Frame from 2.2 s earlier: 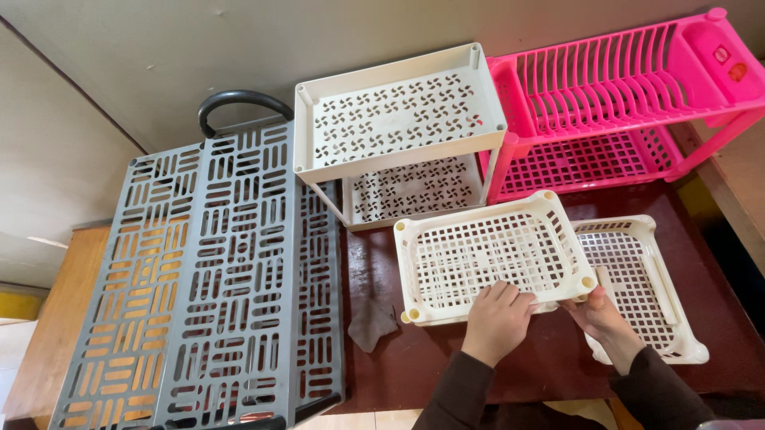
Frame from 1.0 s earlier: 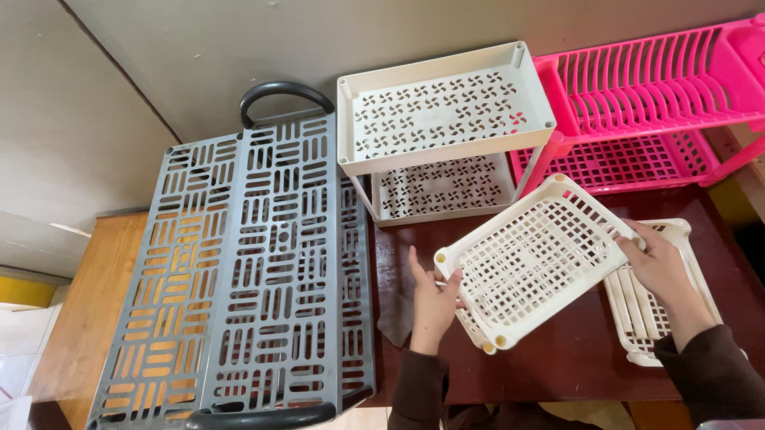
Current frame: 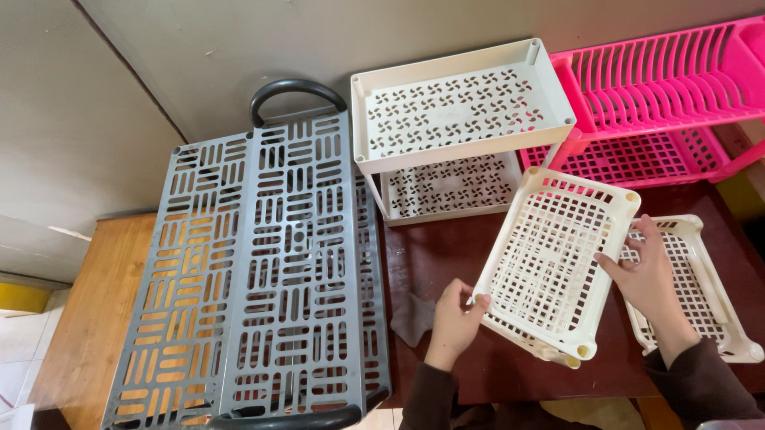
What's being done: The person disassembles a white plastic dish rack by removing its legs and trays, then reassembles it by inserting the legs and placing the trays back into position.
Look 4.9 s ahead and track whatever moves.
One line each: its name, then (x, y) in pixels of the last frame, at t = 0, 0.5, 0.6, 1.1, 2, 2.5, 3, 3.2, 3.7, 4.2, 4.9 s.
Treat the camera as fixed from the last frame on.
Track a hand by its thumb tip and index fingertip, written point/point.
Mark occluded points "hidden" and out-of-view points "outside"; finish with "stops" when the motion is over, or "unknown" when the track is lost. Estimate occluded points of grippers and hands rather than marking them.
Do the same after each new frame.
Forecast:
cream lattice tray: (557, 260) (574, 257) (578, 254) (574, 256) (573, 253) (570, 258) (555, 259) (543, 255) (537, 243) (537, 236) (541, 235)
cream lattice tray with legs: (547, 282) (564, 279) (568, 278) (569, 278) (568, 275) (566, 279) (549, 279) (534, 279) (534, 276) (531, 271) (536, 266)
left hand: (487, 295)/(472, 297) (516, 334)/(503, 305) (515, 325)/(507, 305) (529, 333)/(531, 316) (535, 332)/(536, 332) (512, 272)/(524, 271) (523, 289)/(517, 277) (538, 293)/(518, 279) (558, 286)/(516, 265) (435, 284)/(432, 278) (461, 282)/(469, 287)
right hand: (599, 258)/(644, 216) (613, 260)/(621, 220) (617, 262)/(639, 224) (610, 261)/(626, 225) (611, 251)/(621, 215) (604, 252)/(608, 216) (629, 246)/(624, 222) (634, 243)/(636, 220) (609, 276)/(633, 229) (619, 256)/(632, 221) (620, 243)/(625, 211)

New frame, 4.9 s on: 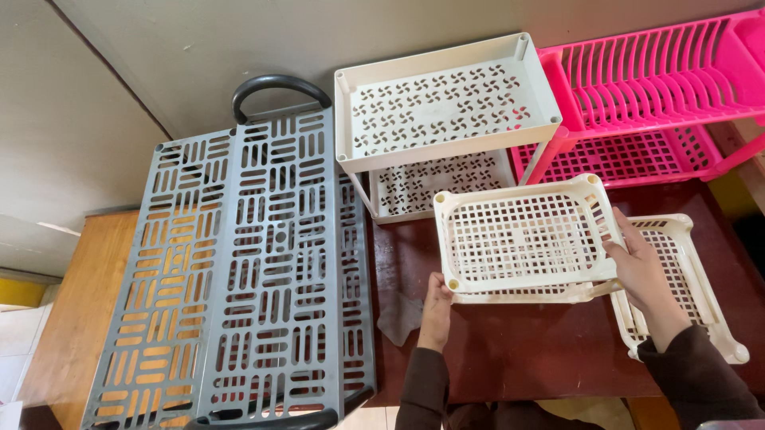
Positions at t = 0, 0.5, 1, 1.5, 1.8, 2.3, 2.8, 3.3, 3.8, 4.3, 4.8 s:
cream lattice tray: (527, 235) (525, 236) (536, 232) (556, 234) (573, 235) (534, 241) (466, 253) (402, 266) (390, 277) (394, 277) (409, 280)
left hand: (445, 282)/(454, 287) (445, 293)/(451, 288) (442, 280)/(459, 281) (467, 273)/(468, 273) (481, 287)/(473, 270) (465, 295)/(470, 272) (404, 303)/(408, 284) (390, 335)/(374, 311) (390, 338)/(375, 318) (393, 340)/(373, 322) (406, 339)/(394, 321)
right hand: (606, 244)/(613, 211) (606, 242)/(616, 214) (618, 243)/(629, 216) (639, 247)/(651, 219) (662, 252)/(675, 221) (631, 252)/(641, 218) (592, 213)/(577, 202) (451, 323)/(454, 317) (433, 336)/(424, 326) (437, 339)/(429, 329) (435, 387)/(423, 365)

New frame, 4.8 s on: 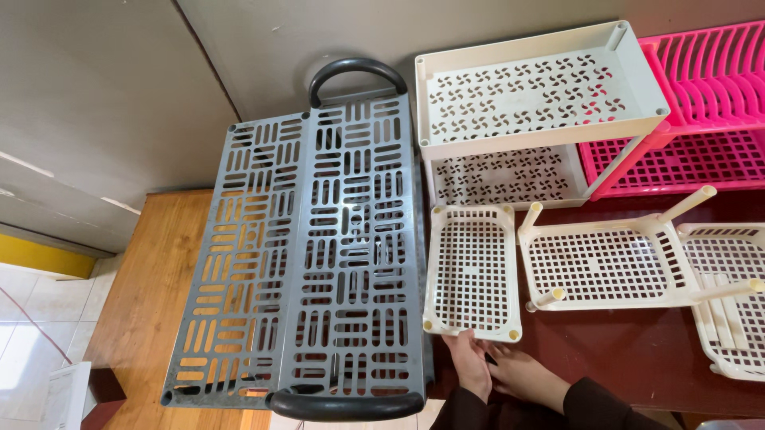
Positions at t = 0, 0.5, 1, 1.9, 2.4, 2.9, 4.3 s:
left hand: (468, 330)/(453, 312) (479, 331)/(462, 317) (486, 333)/(480, 329) (534, 314)/(515, 283) (564, 293)/(566, 283) (556, 306)/(562, 287) (566, 308)/(553, 287)
right hand: (492, 382)/(480, 359) (505, 386)/(501, 367) (509, 382)/(500, 369) (548, 321)/(550, 310) (594, 315)/(581, 294) (574, 317)/(565, 299) (572, 316)/(563, 305)

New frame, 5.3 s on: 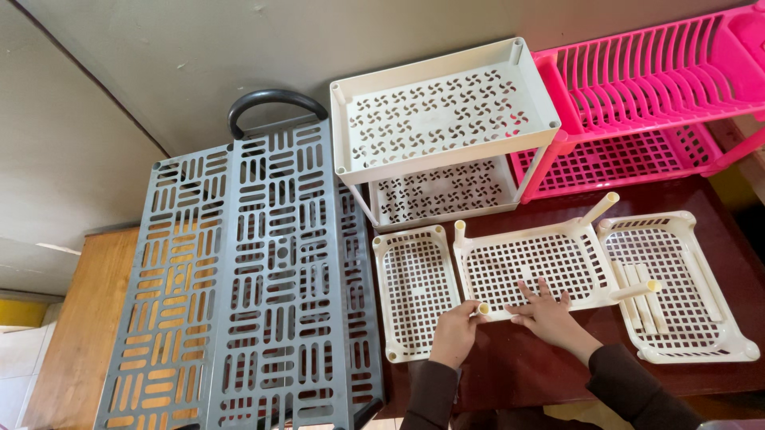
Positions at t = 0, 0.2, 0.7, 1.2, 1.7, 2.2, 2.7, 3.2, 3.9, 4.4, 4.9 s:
cream plastic rack leg: (482, 309) (482, 310) (484, 310) (483, 312) (482, 311) (472, 293) (493, 298) (625, 287) (676, 304) (663, 309) (663, 309)
cream plastic rack leg: (702, 287) (702, 287) (702, 287) (702, 287) (702, 287) (702, 287) (702, 287) (702, 287) (702, 287) (718, 295) (688, 306)
left hand: (478, 315)/(481, 306) (487, 313)/(477, 312) (488, 317)/(481, 308) (488, 316)/(480, 306) (493, 317)/(478, 302) (490, 304)/(470, 303) (510, 303)/(505, 300) (566, 347)/(556, 320) (578, 346)/(573, 318) stops
right hand: (516, 321)/(507, 311) (515, 321)/(508, 311) (516, 323)/(508, 313) (516, 323)/(508, 312) (516, 325)/(508, 314) (515, 327)/(509, 314) (516, 321)/(517, 308) (619, 310)/(607, 301) (670, 320)/(676, 316) (690, 322)/(695, 308) (682, 332)/(690, 302)

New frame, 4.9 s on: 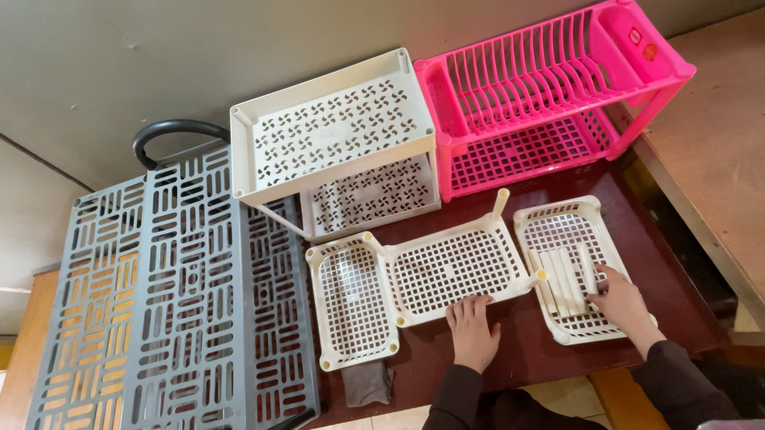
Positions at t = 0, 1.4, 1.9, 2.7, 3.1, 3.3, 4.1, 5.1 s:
cream plastic rack leg: (534, 279) (537, 272) (534, 273) (539, 272) (538, 272) (540, 273) (536, 273) (506, 251)
left hand: (497, 325)/(489, 300) (538, 278)/(537, 270) (536, 281)/(539, 265) (546, 279)/(535, 270) (539, 281)/(536, 266) (536, 279)/(535, 269) (546, 279)/(529, 270) (521, 253)/(504, 252)
right hand: (590, 296)/(597, 267) (528, 300)/(536, 295) (526, 300)/(534, 296) (529, 299)/(534, 294) (528, 299)/(534, 294) (527, 300)/(536, 293) (526, 298)/(533, 292) (515, 298)/(524, 272)

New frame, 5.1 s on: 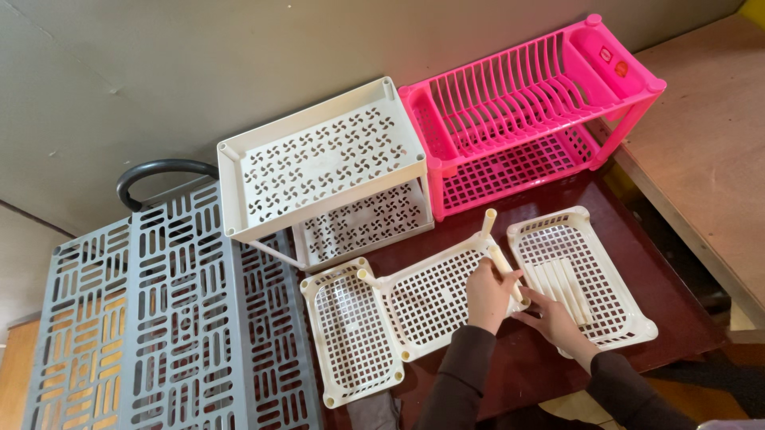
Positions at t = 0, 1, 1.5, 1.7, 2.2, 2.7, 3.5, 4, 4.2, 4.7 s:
cream lattice tray with legs: (447, 295) (447, 295) (459, 298) (456, 303) (466, 297) stops
cream plastic rack leg: (504, 272) (590, 287) (583, 282) (580, 288) stops
left hand: (520, 273)/(503, 273) (519, 319)/(507, 302) (513, 326)/(516, 315) (494, 314)/(487, 299) (388, 282)/(369, 265) (387, 279)/(375, 277) (382, 284)/(377, 269) (386, 280)/(370, 277) (380, 282)/(375, 269) (382, 279)/(373, 270)
right hand: (517, 316)/(522, 289) (588, 300)/(598, 286) (571, 285)/(574, 274) (527, 299)/(523, 286) (442, 333)/(429, 303) (436, 339)/(426, 307) stops

